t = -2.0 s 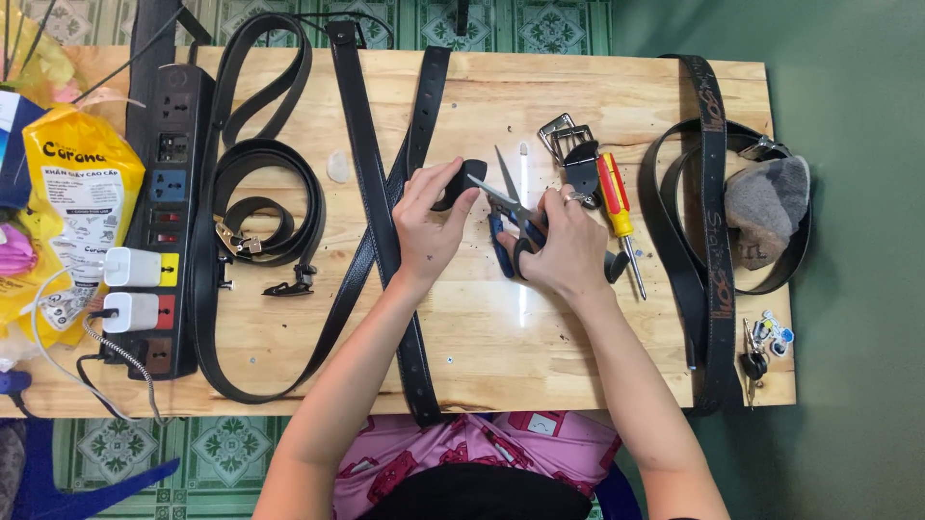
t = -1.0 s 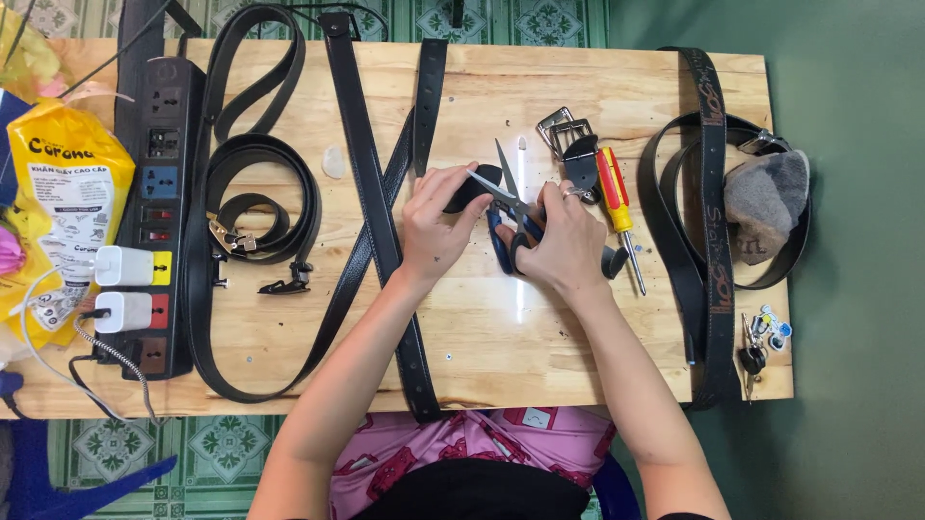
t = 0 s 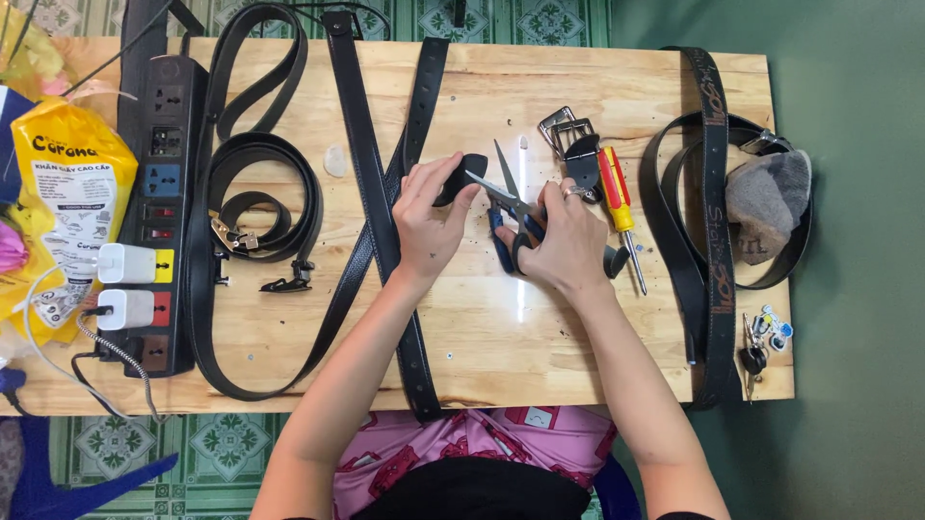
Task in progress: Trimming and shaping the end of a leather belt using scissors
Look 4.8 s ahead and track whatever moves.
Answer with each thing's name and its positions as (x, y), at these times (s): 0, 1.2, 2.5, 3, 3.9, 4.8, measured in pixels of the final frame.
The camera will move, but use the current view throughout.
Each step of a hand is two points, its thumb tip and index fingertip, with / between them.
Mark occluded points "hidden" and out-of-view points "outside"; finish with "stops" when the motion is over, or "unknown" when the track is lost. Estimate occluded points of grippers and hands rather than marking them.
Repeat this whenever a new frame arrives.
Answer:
left hand: (475, 181)/(459, 152) (476, 182)/(461, 155) (475, 183)/(460, 156) (477, 182)/(458, 156) (492, 196)/(478, 166) (481, 186)/(462, 158)

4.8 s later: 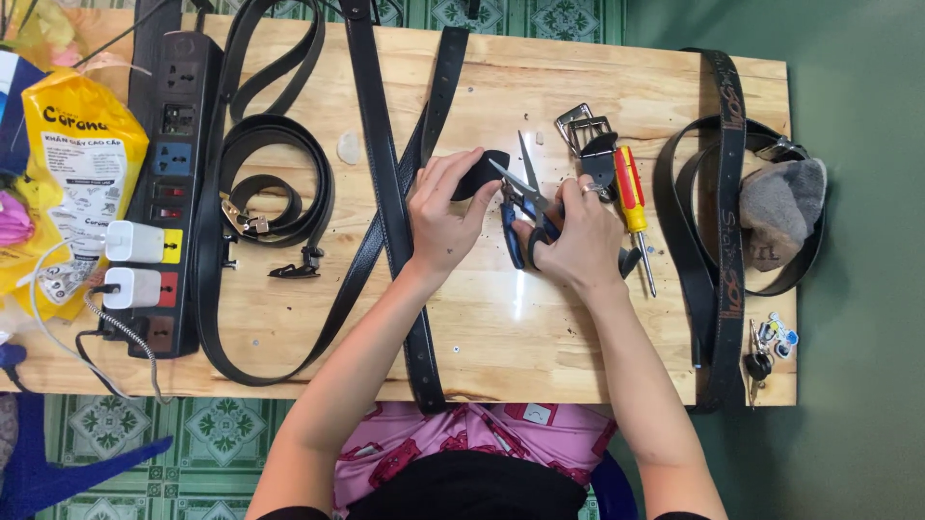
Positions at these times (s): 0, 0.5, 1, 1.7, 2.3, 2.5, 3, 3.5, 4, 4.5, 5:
black-handled scissors: (538, 201) (536, 197) (541, 200) (537, 199) (536, 201) (536, 200) (536, 201) (562, 197) (540, 199) (531, 207) (529, 209)
black leather belt strap with holes: (438, 111) (442, 110) (445, 111) (444, 110) (443, 112) (443, 111) (446, 112) (445, 111) (444, 111) (450, 110) (457, 116)
left hand: (499, 179)/(483, 150) (502, 182)/(486, 153) (503, 181)/(489, 154) (504, 181)/(488, 154) (502, 184)/(488, 154) (502, 182)/(488, 155) (512, 194)/(496, 166) (507, 187)/(490, 157) (493, 179)/(466, 157) (469, 167)/(470, 161) (500, 187)/(501, 185)
right hand: (516, 229)/(561, 213) (514, 226)/(559, 211) (511, 227)/(561, 209) (515, 228)/(557, 212) (512, 229)/(557, 210) (513, 227)/(558, 210) (512, 225)/(558, 209) (521, 207)/(567, 203) (512, 216)/(549, 216) (508, 225)/(543, 219) (506, 232)/(542, 222)

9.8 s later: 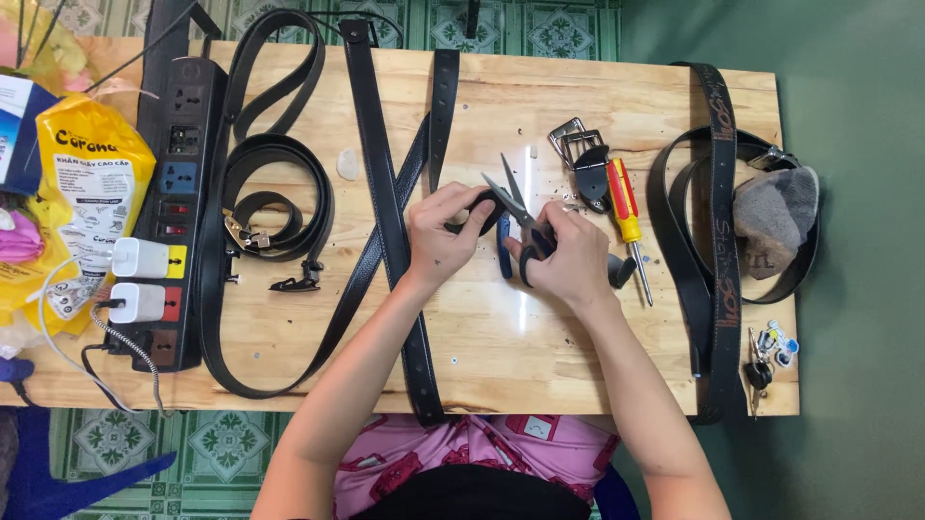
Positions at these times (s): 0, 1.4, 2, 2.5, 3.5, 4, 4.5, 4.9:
black-handled scissors: (526, 220) (532, 207) (508, 213) (507, 213) (514, 218) (515, 217) (520, 209) (538, 202)
left hand: (488, 198)/(494, 194) (502, 212)/(482, 214) (496, 216)/(449, 215) (491, 202)/(448, 209) (485, 193)/(438, 203) (473, 185)/(433, 202) (486, 194)/(445, 206) (488, 193)/(461, 213)
right hand: (502, 246)/(539, 237) (521, 221)/(554, 213) (512, 231)/(536, 221) (511, 232)/(538, 216) (521, 236)/(539, 218) (518, 233)/(540, 219) (535, 237)/(547, 214) (536, 220)/(558, 209)

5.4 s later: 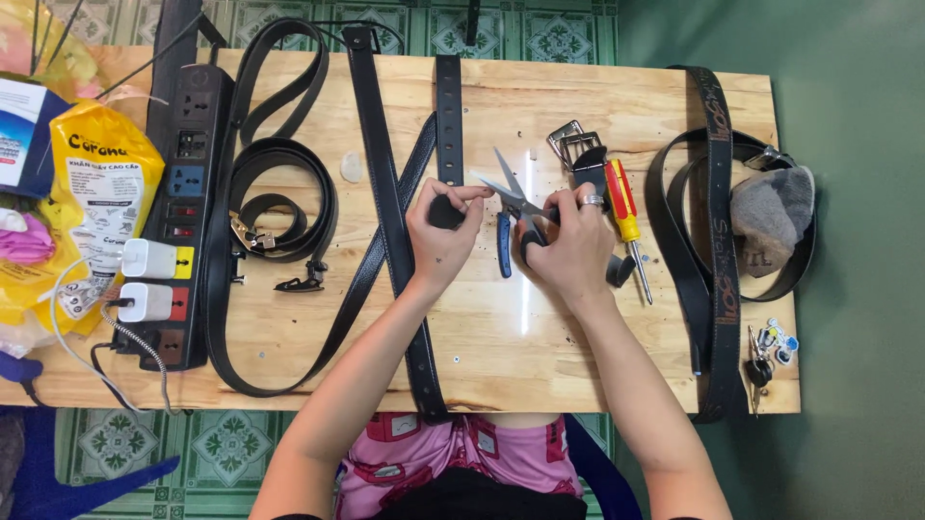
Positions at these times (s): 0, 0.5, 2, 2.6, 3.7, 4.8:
black-handled scissors: (526, 207) (525, 205) (545, 198) (541, 198) (552, 195) (550, 198)
left hand: (477, 196)/(458, 213) (475, 194)/(459, 214) (490, 192)/(462, 216) (512, 211)/(471, 215) (509, 203)/(487, 197) (479, 192)/(424, 148)
right hand: (533, 224)/(550, 212) (536, 226)/(551, 213) (554, 231)/(565, 204) (550, 230)/(561, 206) (534, 213)/(564, 205) (530, 210)/(557, 199)

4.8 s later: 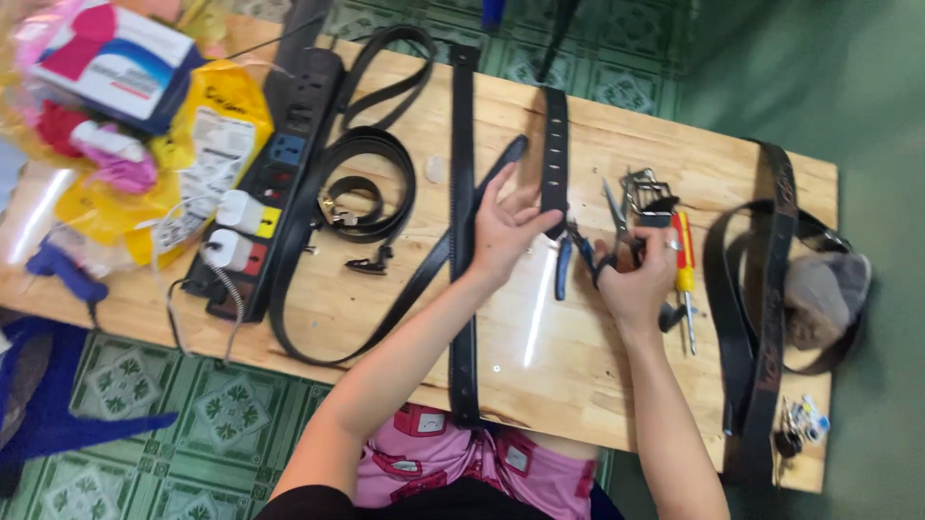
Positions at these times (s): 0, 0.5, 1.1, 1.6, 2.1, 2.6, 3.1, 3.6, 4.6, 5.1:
black-handled scissors: (622, 235) (620, 241) (596, 251) (596, 251) (592, 252) (591, 251) (609, 246) (590, 253) stops
black leather belt strap with holes: (555, 162) (527, 167) (535, 167) (547, 161) (543, 160) (542, 160) (543, 160) (547, 160) (534, 156) (528, 152)
left hand: (559, 215)/(511, 165) (563, 227)/(546, 212) (557, 224)/(545, 213) (550, 207)/(553, 192) (546, 211)/(544, 190) (544, 213)/(543, 191) (544, 215)/(545, 195) (547, 215)/(548, 194) (545, 201)/(545, 189) (541, 199)/(538, 193)
right hand: (599, 243)/(629, 237) (591, 239)/(626, 239) (579, 257)/(610, 258) (575, 267)/(611, 258) (578, 273)/(609, 257) (578, 278)/(610, 261) (577, 257)/(616, 251) (571, 270)/(605, 257) stops

